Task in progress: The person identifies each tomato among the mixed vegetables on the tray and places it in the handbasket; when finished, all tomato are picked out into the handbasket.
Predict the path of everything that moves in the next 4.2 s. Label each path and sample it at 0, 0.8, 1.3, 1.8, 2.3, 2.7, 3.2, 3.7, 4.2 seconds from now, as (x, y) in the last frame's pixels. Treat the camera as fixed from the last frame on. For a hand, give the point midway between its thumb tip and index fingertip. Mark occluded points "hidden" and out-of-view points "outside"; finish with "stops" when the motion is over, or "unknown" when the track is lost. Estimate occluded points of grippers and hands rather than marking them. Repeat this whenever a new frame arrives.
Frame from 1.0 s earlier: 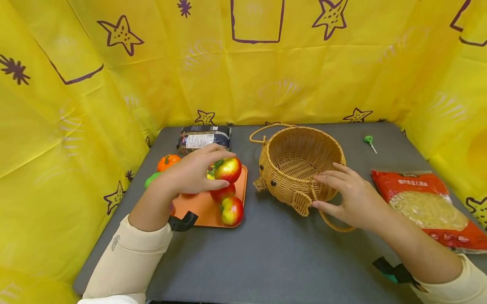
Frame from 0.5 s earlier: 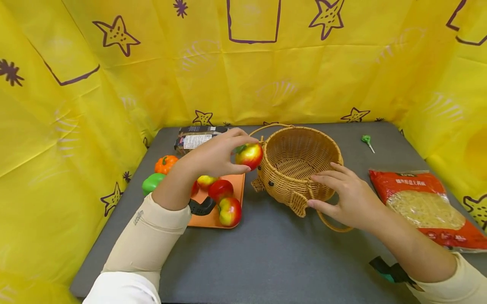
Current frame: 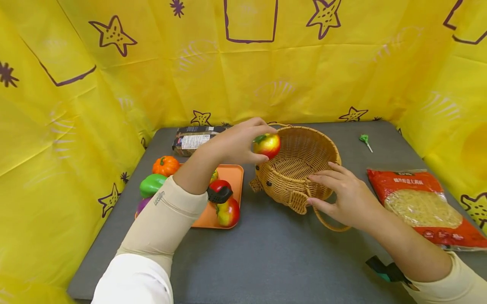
red-yellow tomato: (266, 145) (284, 159) (282, 175) hidden hidden hidden hidden hidden hidden
red-yellow tomato: (228, 213) (228, 213) (228, 213) (228, 213) (228, 213) (227, 214) (227, 214) (230, 202) (232, 179)
left hand: (271, 145) (288, 157) (276, 156) (249, 175) (233, 203) (231, 216) (231, 217) (233, 204) (235, 182)

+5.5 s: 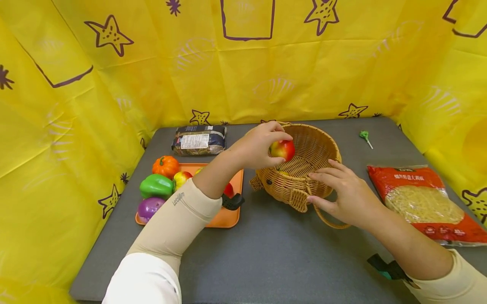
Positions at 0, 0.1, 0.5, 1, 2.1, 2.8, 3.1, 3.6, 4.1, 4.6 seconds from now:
red-yellow tomato: (282, 149) (284, 152) (287, 155) (297, 158) stops
red tomato: (228, 191) (228, 191) (228, 191) (228, 191) (221, 191) (222, 194) (227, 188) (231, 169) (250, 144) (275, 145)
left hand: (287, 150) (288, 152) (286, 156) (270, 155) (227, 193) (226, 198) (229, 192) (233, 171) (252, 147) (278, 147)

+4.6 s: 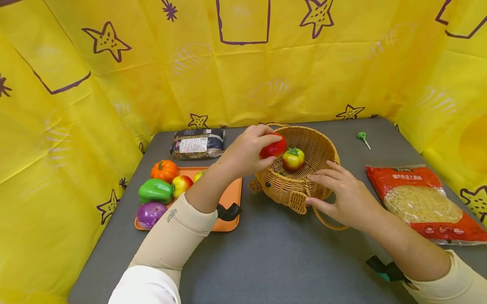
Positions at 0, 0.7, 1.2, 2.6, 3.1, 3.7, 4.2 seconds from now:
red tomato: (273, 147) (282, 159) (276, 162) stops
yellow-red tomato with green stem: (200, 177) (200, 177) hidden (208, 180) (213, 175) (228, 160) (248, 145)
left hand: (276, 149) (286, 160) (264, 157) (212, 179) (217, 176) (232, 162) (253, 143)

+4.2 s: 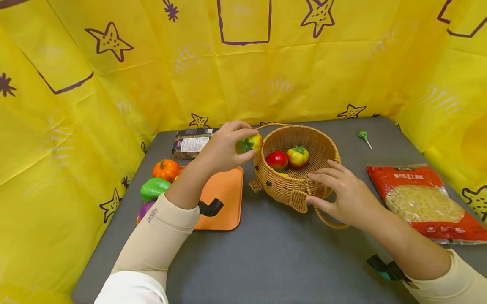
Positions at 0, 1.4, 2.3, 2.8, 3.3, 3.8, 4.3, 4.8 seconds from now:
yellow-red tomato with green stem: (250, 144) (302, 177) stops
red-yellow tomato: (187, 189) (187, 189) (187, 189) (187, 184) (187, 185) (193, 181) (212, 169) (248, 148)
left hand: (254, 143) (279, 157) (207, 165) (189, 178) (189, 182) (195, 179) (212, 164) (244, 142)

